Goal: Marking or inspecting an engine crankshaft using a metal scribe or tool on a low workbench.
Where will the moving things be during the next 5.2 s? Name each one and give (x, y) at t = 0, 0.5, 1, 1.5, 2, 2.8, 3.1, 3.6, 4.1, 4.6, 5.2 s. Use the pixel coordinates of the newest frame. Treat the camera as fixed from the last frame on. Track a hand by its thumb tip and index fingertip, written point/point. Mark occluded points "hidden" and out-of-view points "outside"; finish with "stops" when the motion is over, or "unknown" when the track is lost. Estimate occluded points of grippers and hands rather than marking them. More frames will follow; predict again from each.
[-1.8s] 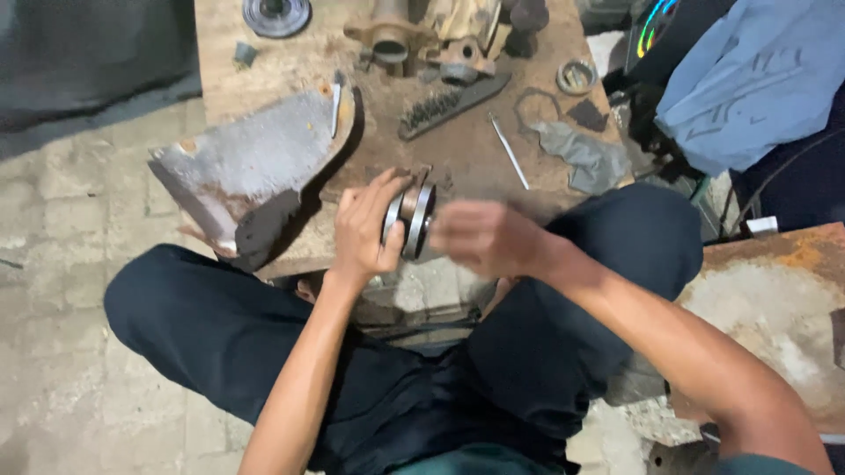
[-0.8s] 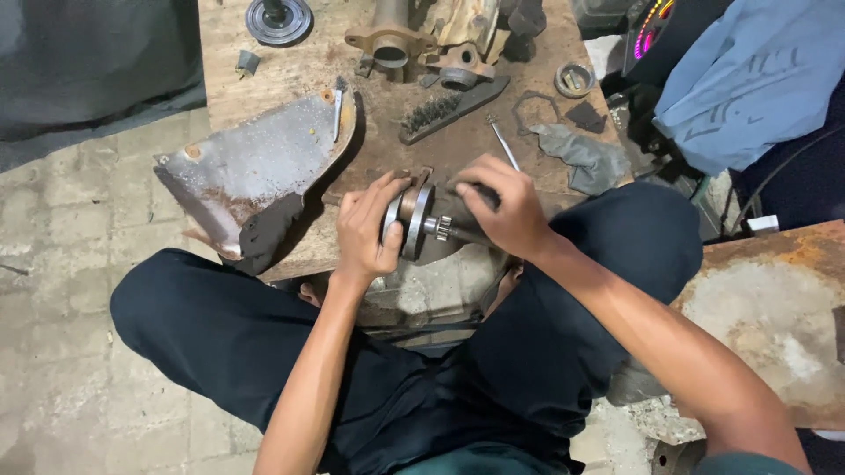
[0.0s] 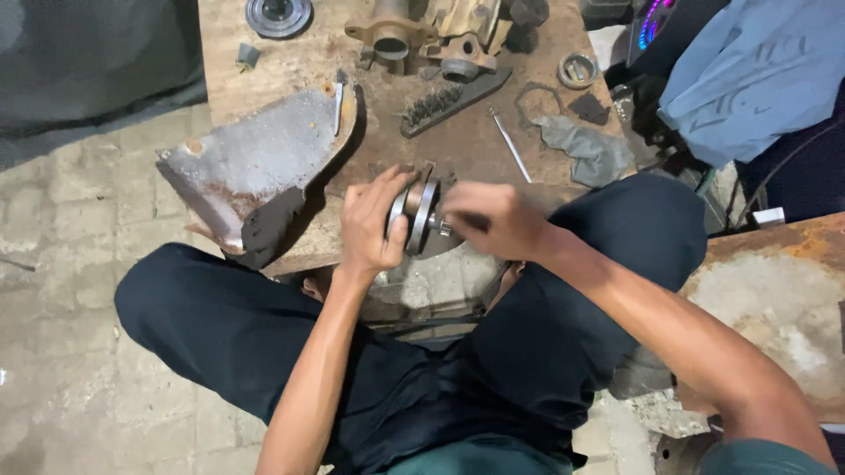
small dark piece of sandpaper: (471, 220) (466, 224) (440, 231) (462, 233) (451, 229) (433, 224) (432, 220) (468, 201) (464, 221) stops
right hand: (447, 219)/(441, 215) (441, 219)/(438, 215) (434, 242)/(431, 244) (443, 224)/(435, 222) (432, 239)/(438, 235) (433, 245)/(429, 246) (437, 237)/(433, 233) (451, 197)/(442, 197) (441, 222)/(430, 220) (436, 227)/(431, 224) (439, 227)/(434, 226)

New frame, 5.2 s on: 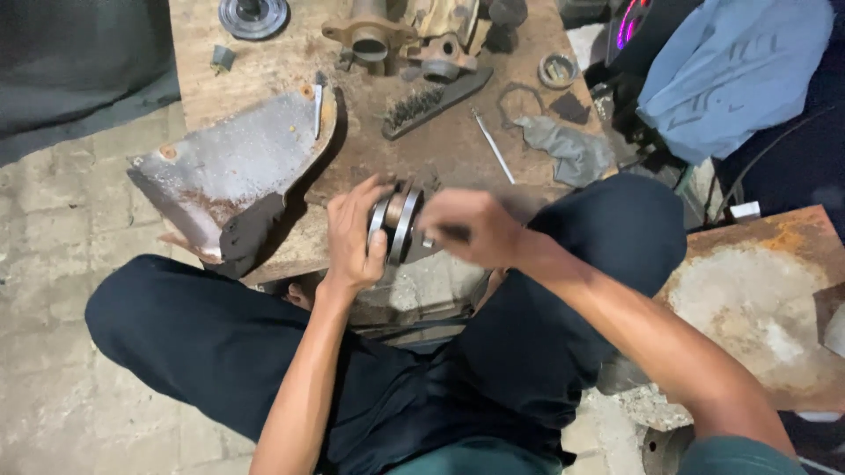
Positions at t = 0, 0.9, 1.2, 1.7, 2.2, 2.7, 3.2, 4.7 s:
small dark piece of sandpaper: (452, 231) (469, 215) (475, 204) (467, 206) (447, 223) (450, 221) (483, 161) (492, 190)
left hand: (381, 234)/(390, 187) (402, 279)/(380, 182) (403, 268)/(378, 174) (405, 267)/(381, 176) (407, 267)/(385, 174) (402, 268)/(389, 179) (404, 266)/(377, 172) (409, 255)/(369, 172)
right hand: (428, 231)/(423, 230) (480, 201)/(459, 192) (483, 191)/(471, 211) (455, 204)/(449, 187) (431, 216)/(427, 209) (436, 223)/(428, 217) (484, 156)/(473, 153) (475, 195)/(477, 193)

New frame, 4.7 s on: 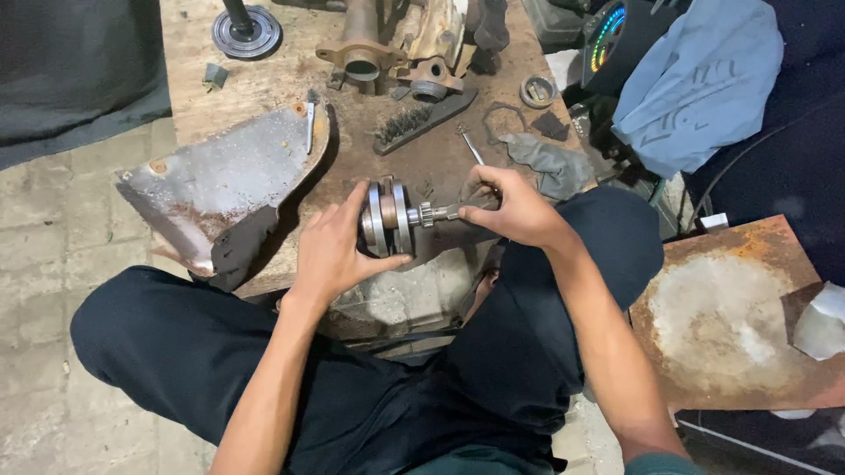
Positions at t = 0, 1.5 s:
right hand: (467, 204)/(469, 202) (461, 223)/(471, 212)

